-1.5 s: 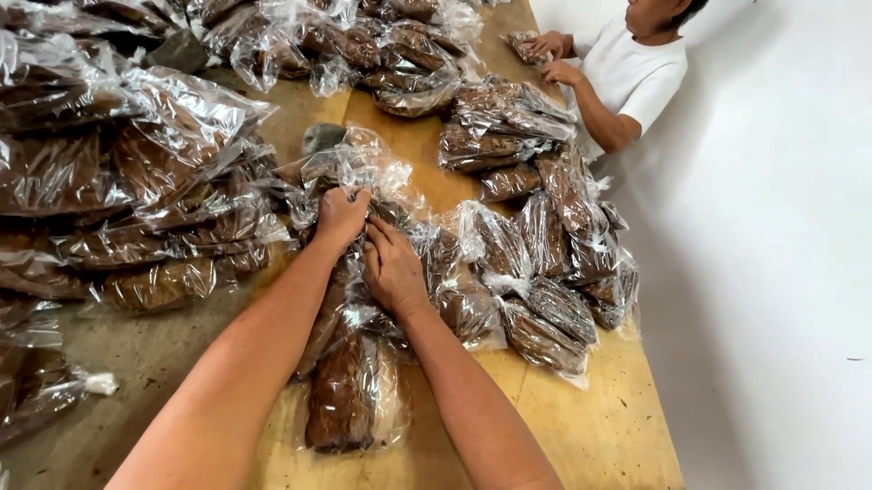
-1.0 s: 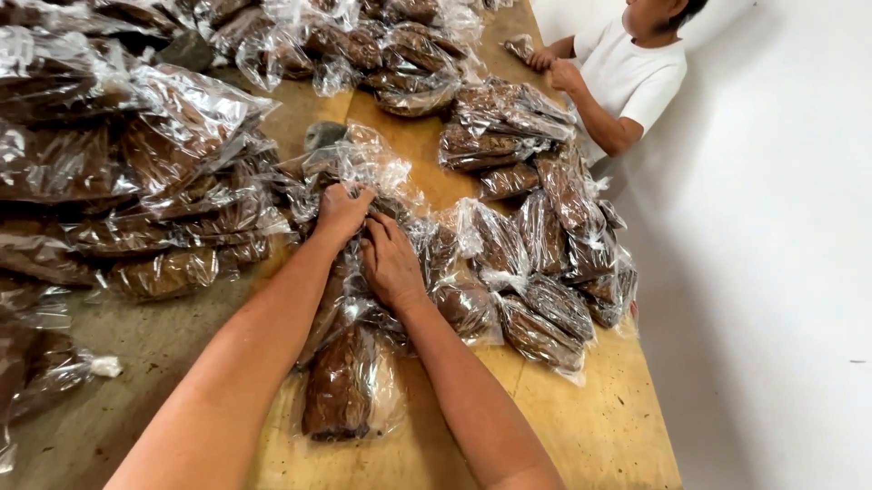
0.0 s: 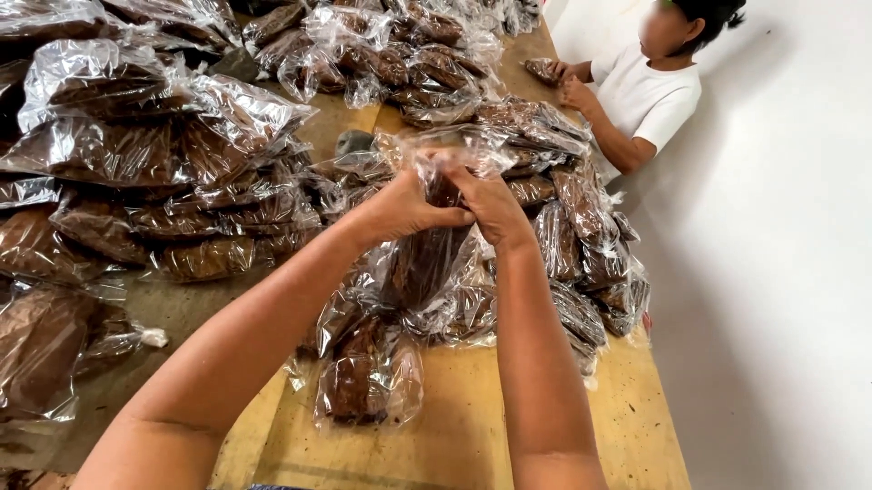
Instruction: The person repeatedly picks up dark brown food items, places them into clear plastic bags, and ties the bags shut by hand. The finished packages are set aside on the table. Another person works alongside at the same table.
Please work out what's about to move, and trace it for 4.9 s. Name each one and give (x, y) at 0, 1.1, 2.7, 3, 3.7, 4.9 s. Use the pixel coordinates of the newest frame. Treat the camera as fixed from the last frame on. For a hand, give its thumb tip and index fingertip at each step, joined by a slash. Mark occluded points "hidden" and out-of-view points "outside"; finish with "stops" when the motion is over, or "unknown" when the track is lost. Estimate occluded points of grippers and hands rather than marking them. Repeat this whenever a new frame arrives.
clear bag of brown food: (425, 245) (456, 224) (395, 247) (375, 250) (365, 245) (430, 232)
left hand: (464, 207)/(461, 173) (472, 245)/(465, 229) (452, 218)/(451, 233) (453, 237)/(450, 242) (461, 209)/(432, 226) (441, 166)/(439, 161)
right hand: (451, 172)/(445, 167) (502, 147)/(490, 150) unknown

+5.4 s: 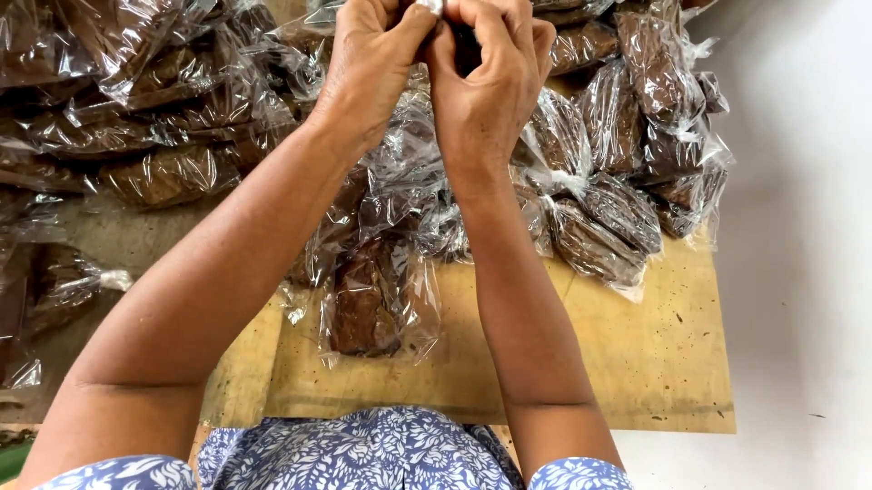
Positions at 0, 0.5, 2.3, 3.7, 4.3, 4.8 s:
clear bag of brown food: (443, 68) (448, 87) hidden outside stops
clear bag of brown food: (327, 225) (327, 225) (327, 225) (299, 211) (405, 128) (403, 107)
left hand: (438, 8)/(443, 12) (449, 29)/(451, 36) unknown
right hand: (439, 27)/(442, 19) (452, 30)/(454, 29) (413, 105)/(413, 91) (419, 104)/(412, 92) (469, 77)/(451, 70) (448, 37)/(449, 43)

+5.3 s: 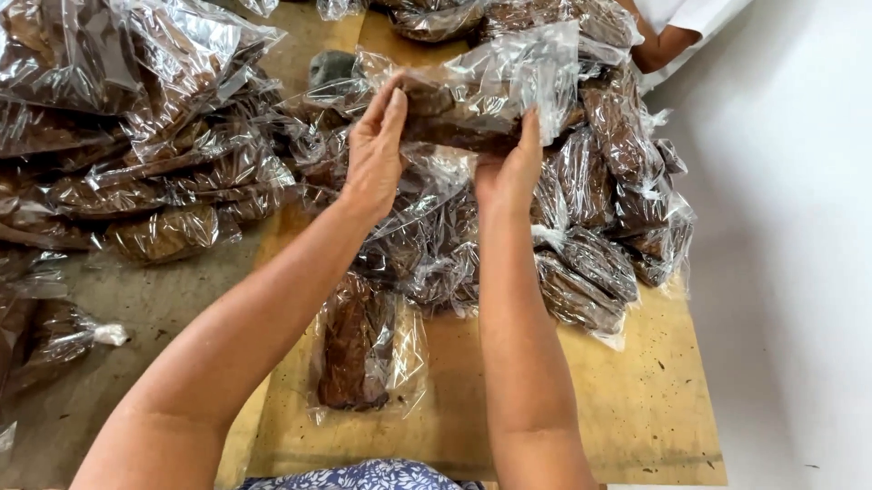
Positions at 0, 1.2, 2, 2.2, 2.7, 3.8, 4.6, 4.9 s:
clear bag of brown food: (456, 116) (440, 127) (429, 131) (422, 135) (427, 172) (447, 161) (424, 202) (412, 202)
left hand: (396, 100)/(399, 72) (427, 105)/(423, 113) (358, 78)/(398, 98) (360, 77)/(389, 90) (431, 108)/(428, 130) (421, 142)/(413, 142) (440, 145)/(429, 149) (419, 110)/(424, 135)
right hand: (530, 113)/(520, 108) (482, 93)/(479, 86) (464, 98)/(458, 110) (468, 87)/(460, 98) (442, 98)/(442, 97) (504, 117)/(479, 124) (446, 106)/(437, 117) (426, 109)/(437, 102)

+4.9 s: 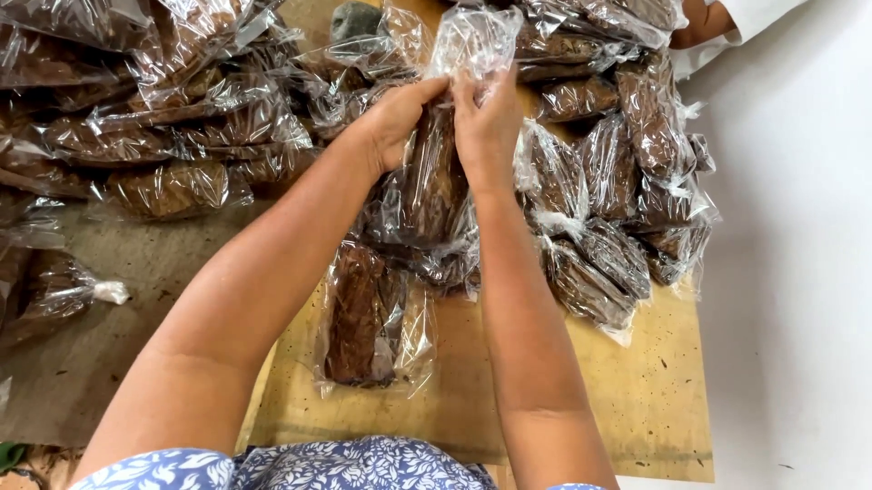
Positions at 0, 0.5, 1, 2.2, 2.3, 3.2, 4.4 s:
clear bag of brown food: (433, 177) (390, 174) (394, 177) (447, 190) (450, 189) (444, 180) (377, 159)
left hand: (455, 78)/(456, 105) (405, 85)/(410, 104) (437, 95)/(426, 111) (502, 141)/(508, 120) (503, 140)/(510, 122) (515, 115)/(520, 96) (464, 81)/(449, 129)
right hand: (461, 77)/(473, 71) (381, 150)/(403, 110) (379, 162)/(401, 119) (462, 95)/(445, 76) (464, 89)/(450, 77) outside (534, 77)/(536, 113)

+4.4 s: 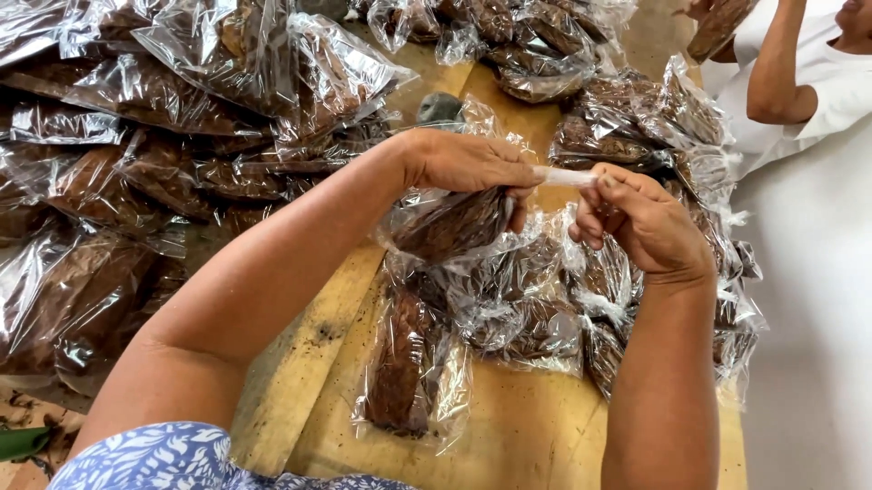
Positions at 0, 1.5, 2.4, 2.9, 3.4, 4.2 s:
clear bag of brown food: (452, 225) (523, 213) (522, 193) (523, 202) (544, 222) (549, 227)
left hand: (537, 174)/(519, 210) (540, 149)/(536, 142) (540, 141)/(549, 135) (549, 151)/(555, 147) (564, 166)/(562, 166) (580, 169)/(563, 151)
right hand: (596, 178)/(595, 206) (555, 152)/(551, 154) (537, 155)/(547, 152) (552, 166)/(554, 164) (565, 177)/(565, 173) (591, 165)/(590, 165)

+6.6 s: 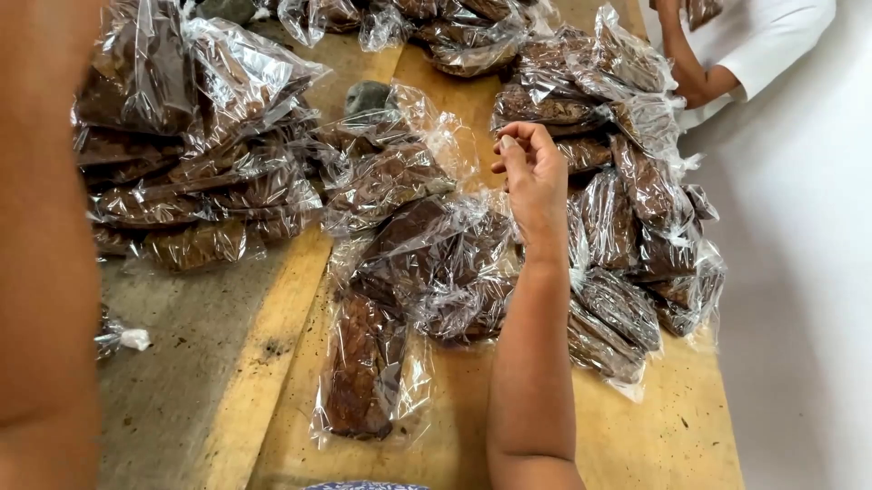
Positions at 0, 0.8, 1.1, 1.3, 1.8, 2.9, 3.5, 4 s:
clear bag of dark brown food: (406, 245) (406, 245) (409, 259) (405, 254) (440, 235) (459, 221) (502, 141) (492, 144)
right hand: (508, 142)/(500, 136) (521, 141)/(511, 136) (521, 140)/(511, 135) (518, 141)/(509, 138) (512, 133)/(514, 134) (590, 124)/(581, 117) (573, 90)/(567, 84) (572, 107)/(565, 102)

